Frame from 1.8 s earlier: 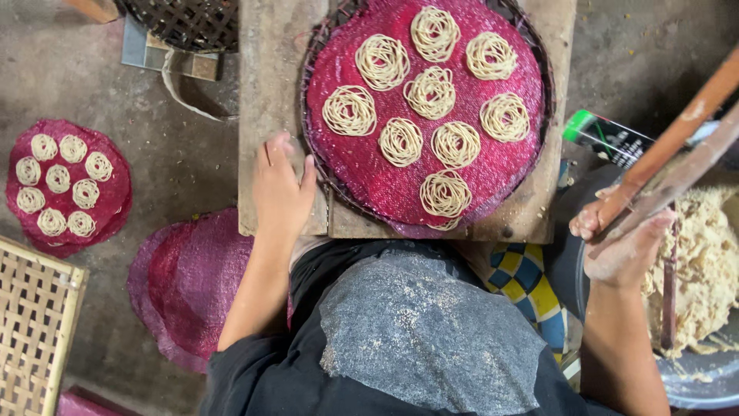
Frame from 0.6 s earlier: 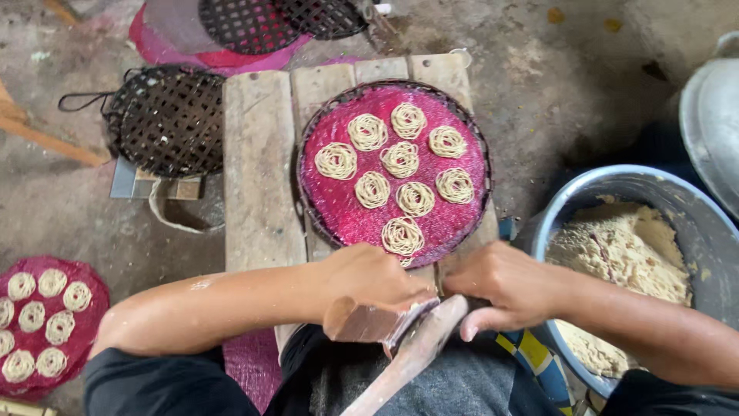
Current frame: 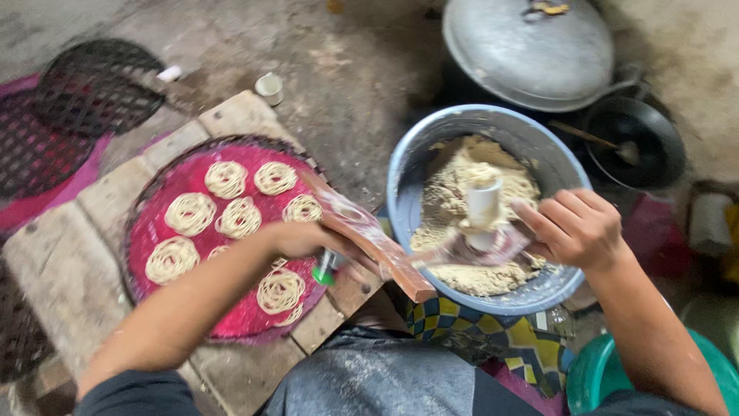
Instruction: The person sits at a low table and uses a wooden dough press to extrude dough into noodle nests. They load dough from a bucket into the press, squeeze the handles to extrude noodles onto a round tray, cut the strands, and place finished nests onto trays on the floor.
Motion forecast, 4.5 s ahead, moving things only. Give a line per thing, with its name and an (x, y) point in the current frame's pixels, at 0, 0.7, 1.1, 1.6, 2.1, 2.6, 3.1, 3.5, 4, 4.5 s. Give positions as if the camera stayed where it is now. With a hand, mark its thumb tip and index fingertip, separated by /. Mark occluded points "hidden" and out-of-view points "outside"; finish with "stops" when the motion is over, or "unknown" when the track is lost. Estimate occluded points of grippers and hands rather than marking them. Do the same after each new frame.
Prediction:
wooden press barrel with handles and green nozzle: (352, 237) (428, 208) (430, 220) (405, 224) (353, 214) (408, 217) (404, 195) (412, 209) (392, 183) (402, 184)
wooden press plunger with white piston: (482, 231) (460, 153) (436, 156) (442, 178) (391, 150) (452, 164) (445, 146) (479, 170) (459, 154) (464, 157)
flat wooden dough stick: (493, 227) (493, 227) (493, 227) (493, 227) (489, 243) (485, 259) (481, 276) (518, 217) (522, 187) (508, 204)
scooped lump of pale dough: hidden hidden hidden hidden hidden hidden (439, 262) (449, 202) (412, 180) (429, 186)
left hand: (349, 252)/(369, 251) (448, 230)/(454, 215) (437, 248)/(432, 197) (415, 252)/(411, 210) (377, 234)/(378, 223) (433, 223)/(424, 198) (425, 208)/(421, 190) (444, 221)/(439, 175) (425, 205)/(424, 185) (433, 207)/(434, 168)
right hand: (512, 236)/(519, 200) (471, 192)/(467, 179) (436, 175)/(445, 161) (489, 125)/(488, 122) (491, 223)/(497, 210) (470, 244)/(471, 243) (491, 285)/(476, 274) (532, 231)/(524, 217) (530, 201)/(530, 191) (501, 205)/(494, 196)

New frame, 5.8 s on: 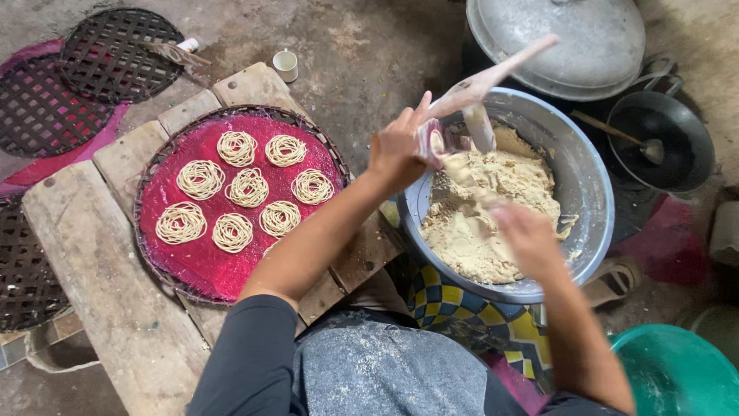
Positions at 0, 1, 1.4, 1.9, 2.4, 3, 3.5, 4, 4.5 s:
wooden press barrel with handles and green nozzle: (430, 141) (416, 172) (411, 193) (267, 242) (168, 209) (197, 236) (185, 234) (195, 225) (223, 188)
wooden press plunger with white piston: (471, 98) (478, 149) (493, 146) (291, 230) (225, 166) (221, 205) (213, 206) (217, 196) (258, 170)
flat wooden dough stick: (491, 206) (491, 204) (487, 195) (481, 184) stops
scooped lump of pale dough: (438, 142) (432, 175) (409, 175) (283, 237) (191, 212) hidden hidden hidden hidden
left hand: (441, 149)/(426, 92) (434, 191)/(434, 166) (430, 228)/(435, 215) (298, 252)/(280, 233) (209, 238)/(199, 195) (62, 229)/(77, 221) (60, 219)/(78, 213) (58, 210)/(100, 183) (196, 254)/(174, 227)
right hand: (494, 207)/(482, 197) (486, 209)/(484, 201) (495, 159)/(509, 96) (310, 232)/(288, 235) (273, 171)/(247, 186) (264, 202)/(304, 217) (250, 208)/(298, 225) (261, 196)/(304, 207) (286, 185)/(294, 193)

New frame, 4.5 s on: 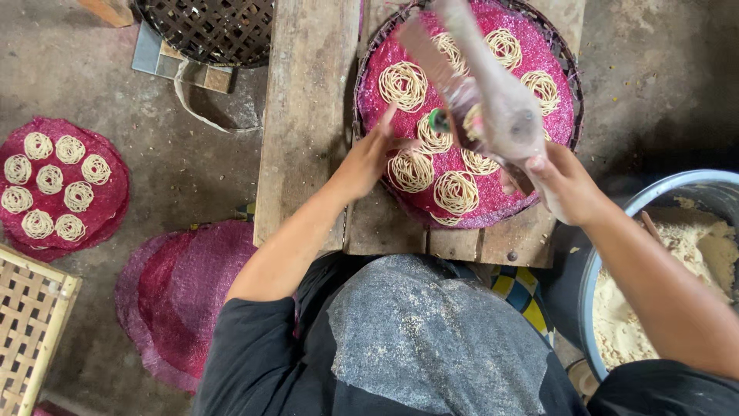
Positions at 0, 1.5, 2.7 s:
wooden press barrel with handles and green nozzle: (462, 106) (497, 128) (425, 147)
wooden press plunger with white piston: (510, 118) (561, 124) (462, 140)
left hand: (387, 142)/(392, 104) (454, 37)/outside (321, 57)/(359, 71)
right hand: (536, 161)/(508, 160) (587, 178)/(522, 178) (495, 155)/(508, 199)

